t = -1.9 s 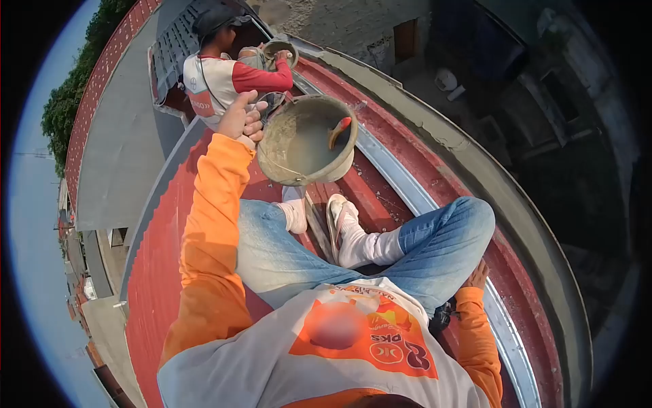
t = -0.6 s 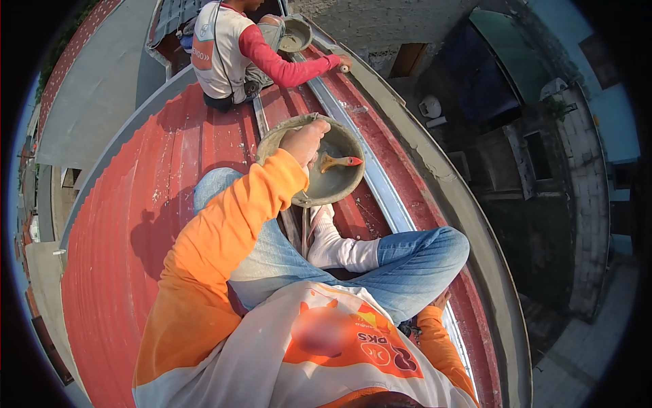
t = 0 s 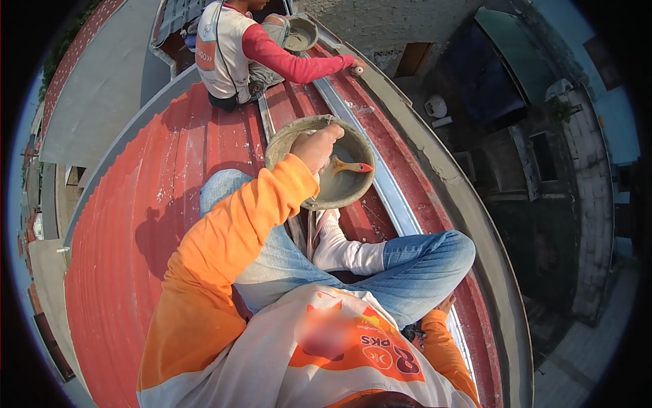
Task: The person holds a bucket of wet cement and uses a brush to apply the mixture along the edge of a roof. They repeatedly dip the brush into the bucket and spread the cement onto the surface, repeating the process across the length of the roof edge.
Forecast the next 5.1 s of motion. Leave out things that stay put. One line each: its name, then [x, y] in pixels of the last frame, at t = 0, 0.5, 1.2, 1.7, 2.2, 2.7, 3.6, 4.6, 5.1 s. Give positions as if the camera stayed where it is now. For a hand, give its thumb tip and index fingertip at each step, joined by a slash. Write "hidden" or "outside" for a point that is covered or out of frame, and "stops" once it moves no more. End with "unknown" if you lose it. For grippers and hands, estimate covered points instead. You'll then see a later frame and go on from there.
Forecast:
cement-coated bucket with wire handle: [323, 163] [324, 162] [326, 163] [328, 163] [330, 163] [335, 163] stops
wooden paintbrush with red tip: [348, 166] [350, 165] [353, 164] [355, 164] [356, 165] [362, 165] stops

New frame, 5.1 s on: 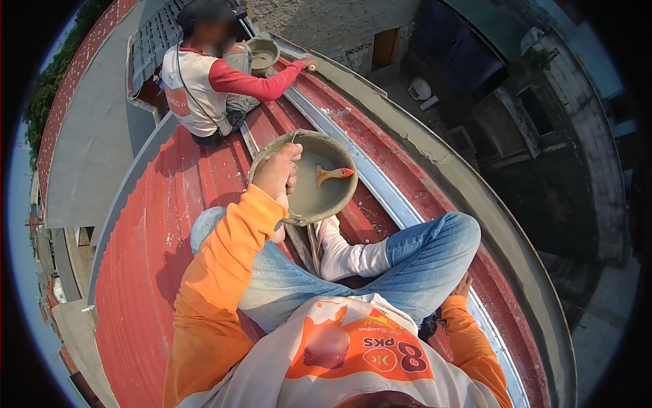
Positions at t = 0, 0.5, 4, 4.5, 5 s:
cement-coated bucket with wire handle: [306, 178] [306, 178] [267, 196] [276, 185] [282, 181]
wooden paintbrush with red tip: [333, 174] [334, 174] [307, 203] [309, 183] [310, 180]

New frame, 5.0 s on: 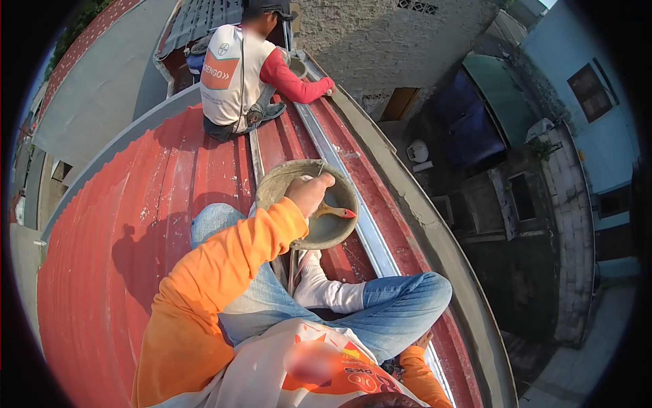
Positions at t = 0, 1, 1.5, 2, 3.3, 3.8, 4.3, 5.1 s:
cement-coated bucket with wire handle: [308, 204] [290, 203] [286, 201] [279, 201] [314, 206] [321, 209] [319, 207] [313, 209]
wooden paintbrush with red tip: [334, 211] [323, 208] [309, 189] [302, 187] [340, 204] [347, 207] [344, 209] [340, 210]
left hand: [332, 175]/[324, 188] [317, 167]/[316, 179] [285, 143]/[284, 153] [282, 143]/[282, 151] [322, 178]/[318, 185] [331, 188]/[328, 194] [340, 188]/[331, 199] [342, 192]/[333, 200]
right hand: [405, 330]/[413, 322] [416, 332]/[429, 320] [308, 317]/[311, 311] [309, 320]/[310, 310] [348, 213]/[342, 220] [342, 220]/[341, 220] stops

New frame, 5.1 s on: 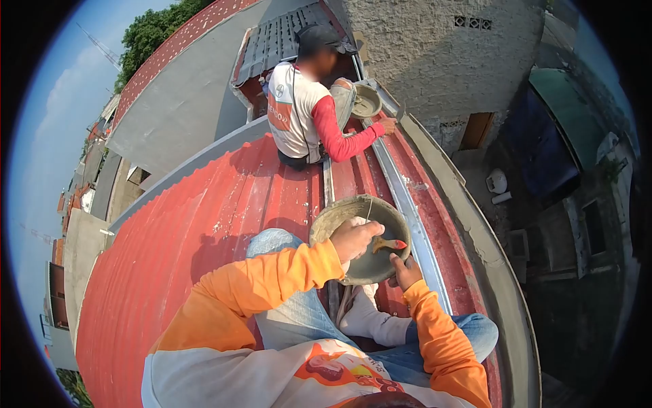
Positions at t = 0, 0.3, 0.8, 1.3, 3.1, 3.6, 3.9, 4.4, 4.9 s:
cement-coated bucket with wire handle: [361, 241] [353, 242] [357, 239] [351, 240] [348, 242] [357, 238] [365, 239] [371, 240] [380, 242]
wooden paintbrush with red tip: [387, 244] [387, 247] [393, 247] [386, 249] [386, 250] [389, 243] [391, 242] [396, 242] [406, 241]
right hand: [395, 255]/[395, 258] [393, 254]/[393, 261] [393, 253]/[394, 260] [394, 254]/[394, 261] [394, 253]/[394, 261] [394, 254]/[395, 261] [393, 256]/[396, 258] [395, 255]/[398, 255] [409, 257]/[422, 251]

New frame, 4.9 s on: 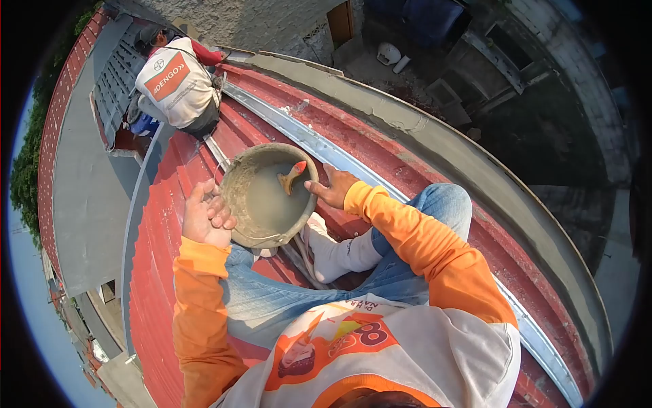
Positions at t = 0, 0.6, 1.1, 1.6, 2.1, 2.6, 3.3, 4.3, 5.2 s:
cement-coated bucket with wire handle: [268, 196] [204, 192] [202, 172] [208, 143] [199, 127] [195, 127] [201, 108] [212, 106] [198, 114]
wooden paintbrush with red tip: [291, 175] [201, 166] [200, 147] [212, 120] [206, 109] [206, 111] [214, 95] [221, 97] [225, 111]
left hand: [208, 180]/[212, 192] [144, 166]/[145, 182] [146, 160]/[146, 174] [156, 128]/[155, 136] [164, 103]/[162, 112] [163, 104]/[163, 112] [165, 88]/[163, 96] [199, 94]/[198, 101] [196, 107]/[194, 113]
right hand: [312, 185]/[326, 168] [462, 251]/[477, 242] unknown

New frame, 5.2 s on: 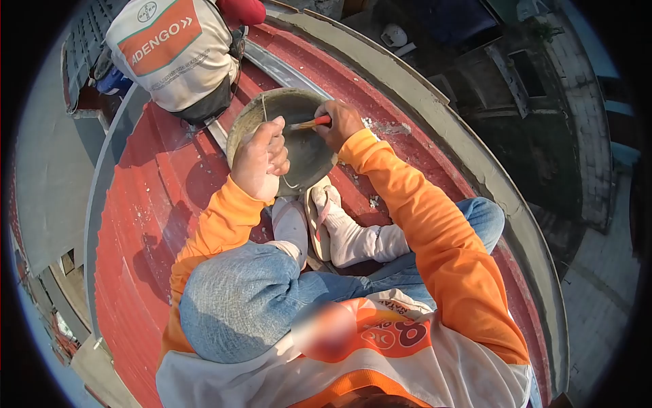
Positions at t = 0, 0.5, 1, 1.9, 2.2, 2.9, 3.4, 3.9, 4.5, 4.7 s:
cement-coated bucket with wire handle: [284, 141] [299, 142] [310, 141] [329, 140] [321, 141] [320, 152] [326, 150] [325, 153] stops
wooden paintbrush with red tip: [309, 123] [328, 124] [329, 126] [448, 99] [506, 166] [514, 179] [526, 190] [545, 222] [551, 244] [535, 204]
left hand: [276, 120]/[273, 136] [292, 118]/[287, 137] unknown
right hand: [318, 128]/[322, 115] [327, 118]/[329, 117] [324, 116]/[328, 118] [472, 98]/[465, 102] [523, 157]/[518, 162] [533, 179]/[527, 182] [547, 200]/[541, 200] [547, 219]/[548, 222] [559, 240]/[556, 243] [538, 204]/[540, 207]

